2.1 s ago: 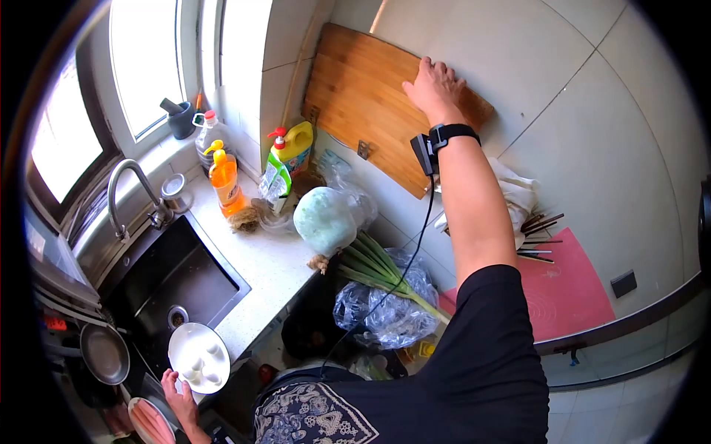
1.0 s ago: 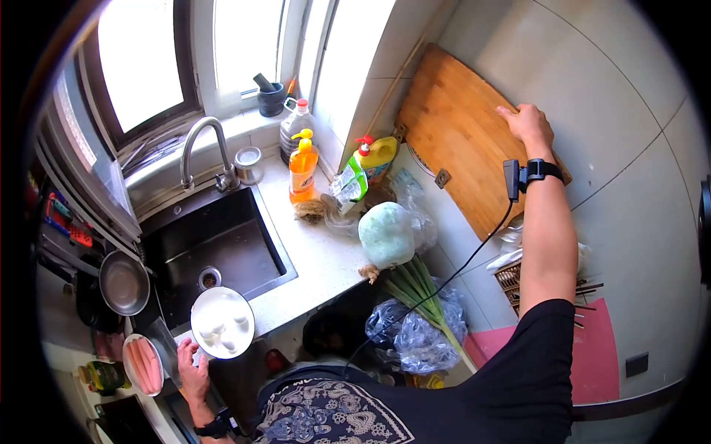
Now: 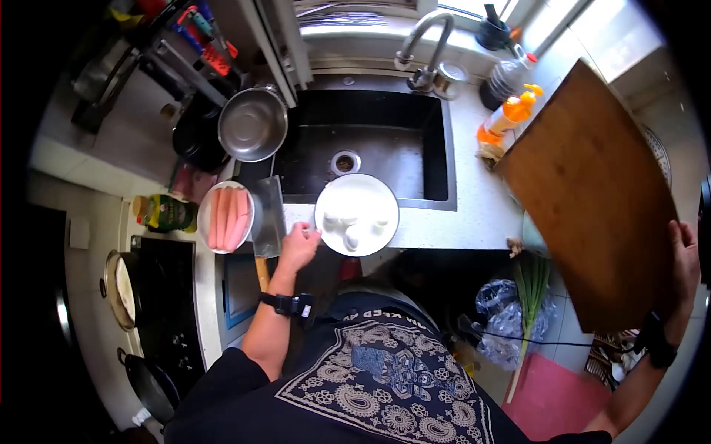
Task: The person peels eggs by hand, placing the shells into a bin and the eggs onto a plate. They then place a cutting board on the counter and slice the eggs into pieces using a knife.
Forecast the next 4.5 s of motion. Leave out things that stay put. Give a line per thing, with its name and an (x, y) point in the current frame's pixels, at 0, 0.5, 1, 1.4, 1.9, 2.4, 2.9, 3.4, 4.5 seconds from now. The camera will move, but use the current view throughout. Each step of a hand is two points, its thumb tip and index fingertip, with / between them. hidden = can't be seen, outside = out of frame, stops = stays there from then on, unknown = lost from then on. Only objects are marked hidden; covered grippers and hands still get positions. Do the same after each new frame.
wooden cutting board: (598, 200) (500, 211) (496, 215) (491, 218) (448, 263) (372, 251) (398, 248) (422, 242) (428, 243)
white enamel plate: (357, 215) (358, 215) (319, 215) (311, 217) stops
left hand: (317, 231)/(306, 228) (323, 237)/(329, 246) (290, 243)/(297, 250) (295, 238)/(296, 248) (355, 261)/(361, 258) (295, 271)/(305, 264) (330, 257)/(341, 257) (349, 238)/(359, 241) (354, 239)/(365, 252)
right hand: (672, 222)/(668, 226) (581, 210)/(589, 212) (574, 213)/(582, 215) (562, 219)/(573, 218) (524, 256)/(536, 248) (436, 204)/(440, 203) (450, 209)/(458, 193) (494, 279)/(509, 270) (524, 245)/(521, 245)

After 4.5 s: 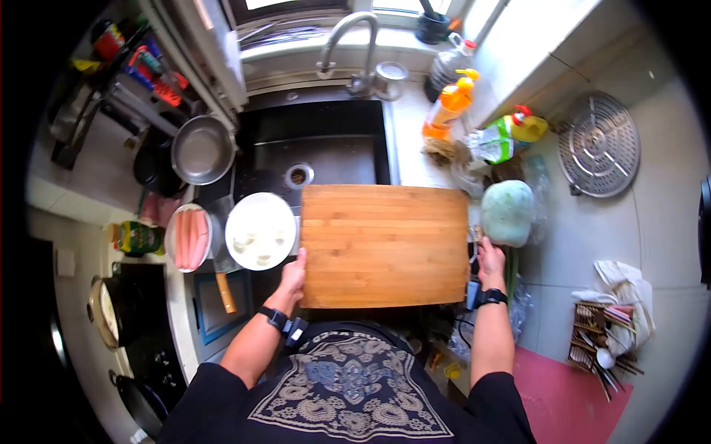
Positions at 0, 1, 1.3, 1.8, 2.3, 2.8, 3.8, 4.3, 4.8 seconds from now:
cleaver with wooden handle: (220, 239) (220, 239) (220, 239) (220, 239) (220, 239) (220, 239) (220, 249) (224, 300) (226, 270)
left hand: (303, 248)/(317, 260) (309, 247)/(322, 256) (307, 273)/(308, 281) (227, 268)/(218, 265) (199, 273)/(206, 279) (188, 266)/(198, 266) (228, 297)/(227, 300) (232, 348)/(230, 349) (238, 332)/(236, 331)
right hand: (483, 237)/(481, 237) (485, 228)/(482, 227) (485, 235)/(484, 233) (389, 266)/(391, 264) (299, 298)/(308, 288) (337, 294)/(343, 289) (349, 281)/(351, 273) outside (456, 404)/(440, 395)

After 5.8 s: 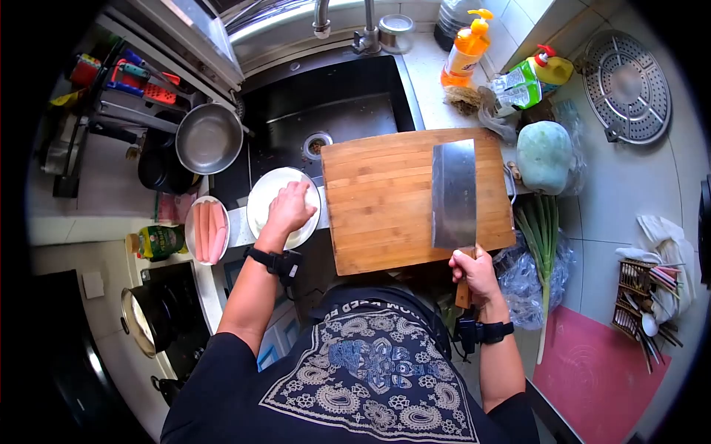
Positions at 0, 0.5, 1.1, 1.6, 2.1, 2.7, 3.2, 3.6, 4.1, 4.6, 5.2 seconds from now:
cleaver with wooden handle: (454, 196) (454, 212) (448, 206) (424, 202) (415, 196) (411, 193) (455, 181) (462, 176) (456, 173) stops
peeled boiled egg: (308, 200) (380, 198) (410, 197) (406, 194) (410, 197) (412, 194) (401, 198) (399, 197) stops
left hand: (310, 206)/(306, 187) (383, 210)/(386, 185) (404, 206)/(409, 190) (406, 206)/(410, 194) (407, 199)/(408, 193) (406, 199)/(405, 193) (392, 201)/(392, 193) (390, 204)/(391, 194) (388, 206)/(388, 196) (389, 206)/(389, 197) (380, 208)/(380, 194)
right hand: (455, 252)/(456, 254) (452, 262)/(451, 263) (450, 260)/(449, 264) (436, 259)/(439, 249) (429, 253)/(435, 243) (427, 246)/(431, 239) (459, 240)/(462, 228) (467, 224)/(484, 206) unknown

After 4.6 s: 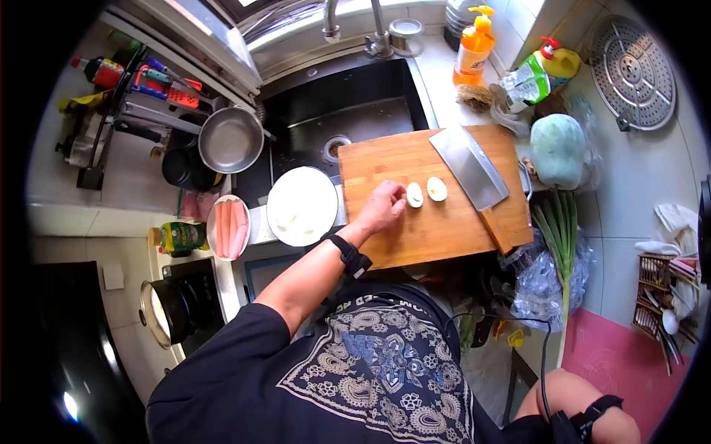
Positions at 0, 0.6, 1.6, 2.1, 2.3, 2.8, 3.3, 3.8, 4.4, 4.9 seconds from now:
cleaver with wooden handle: (471, 169) (471, 169) (470, 165) (452, 176) (421, 175) (398, 181) (389, 185) (396, 178) (482, 174) (484, 180)
peeled boiled egg: (294, 215) (294, 215) (367, 195) (386, 183) (381, 187) (382, 188) (383, 188) (374, 189) (364, 190) (362, 188)
peeled boiled egg: (308, 228) (308, 228) (308, 228) (308, 228) (308, 228) (308, 228) (308, 228) (308, 228) (308, 228) (295, 201)
left hand: (404, 202)/(404, 194) (395, 204)/(396, 191) (372, 202)/(363, 192) (391, 183)/(380, 179) (382, 183)/(377, 181) (380, 184)/(373, 184) (379, 184)/(373, 184) (370, 186)/(367, 181) (347, 190)/(342, 180) (303, 207)/(295, 195)

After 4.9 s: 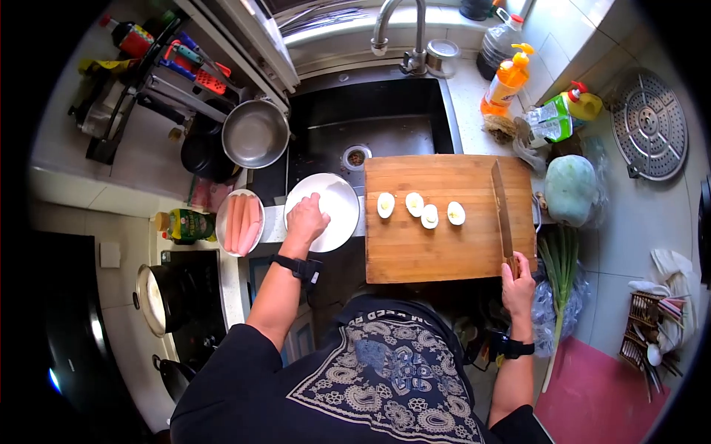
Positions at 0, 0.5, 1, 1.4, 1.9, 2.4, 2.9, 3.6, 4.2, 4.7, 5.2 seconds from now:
cleaver with wooden handle: (502, 211) (519, 226) (524, 231) (513, 227) (500, 224) (535, 209) (501, 207) (499, 213) (526, 210) (528, 210) (542, 231)
peeled boiled egg: (317, 206) (461, 217) (486, 218) (483, 219) (483, 216) (491, 221) stops
peeled boiled egg: (299, 222) (299, 222) (299, 222) (299, 222) (299, 222) (299, 222) (299, 222) (299, 222) (299, 222) (295, 216) (353, 205)
piece of egg yolk: hidden hidden hidden hidden hidden (522, 204) (485, 203) (436, 209) hidden hidden hidden
left hand: (324, 214)/(317, 201) (461, 222)/(457, 209) (489, 215)/(482, 211) (483, 215)/(474, 210) (482, 214)/(475, 210) (473, 205)/(472, 193) (472, 209)/(464, 195) (435, 207)/(436, 203) (247, 419)/(290, 428) (296, 217)/(289, 200) (363, 216)/(361, 192)
right hand: (507, 265)/(516, 253) (515, 284)/(523, 273) (522, 281)/(523, 269) (512, 276)/(513, 268) (497, 273)/(503, 264) (533, 263)/(531, 253) (512, 262)/(508, 253) (504, 275)/(506, 260) (533, 259)/(530, 260) (530, 262)/(529, 259) (532, 285)/(532, 276)

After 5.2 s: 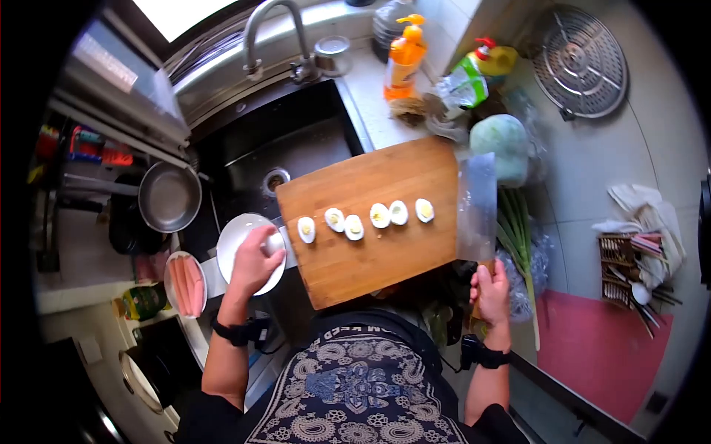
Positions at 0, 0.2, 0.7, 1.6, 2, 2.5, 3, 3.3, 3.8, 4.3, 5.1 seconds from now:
cleaver with wooden handle: (477, 209) (479, 216) (475, 224) (448, 209) (448, 209) (464, 171) (412, 145) (409, 148) (410, 153) (397, 165) (397, 165)
peeled boiled egg: (272, 242) (393, 223) (444, 203) (439, 204) (434, 206) stops
left hand: (282, 253)/(274, 229) (404, 241)/(397, 214) (452, 212)/(445, 197) (442, 206)/(434, 201) (433, 206)/(428, 197) (424, 207)/(421, 195) (316, 243)/(308, 232) (274, 283)/(267, 274) (274, 339)/(266, 331) (274, 360)/(267, 346) (258, 426)/(255, 419)
right hand: (480, 267)/(479, 258) (482, 274)/(482, 263) (488, 278)/(489, 266) (471, 262)/(474, 250) (472, 265)/(475, 251) (495, 224)/(496, 206) (454, 180)/(451, 169) (447, 181)/(442, 169) (462, 198)/(460, 182) (461, 362)/(448, 343) (280, 416)/(274, 401)

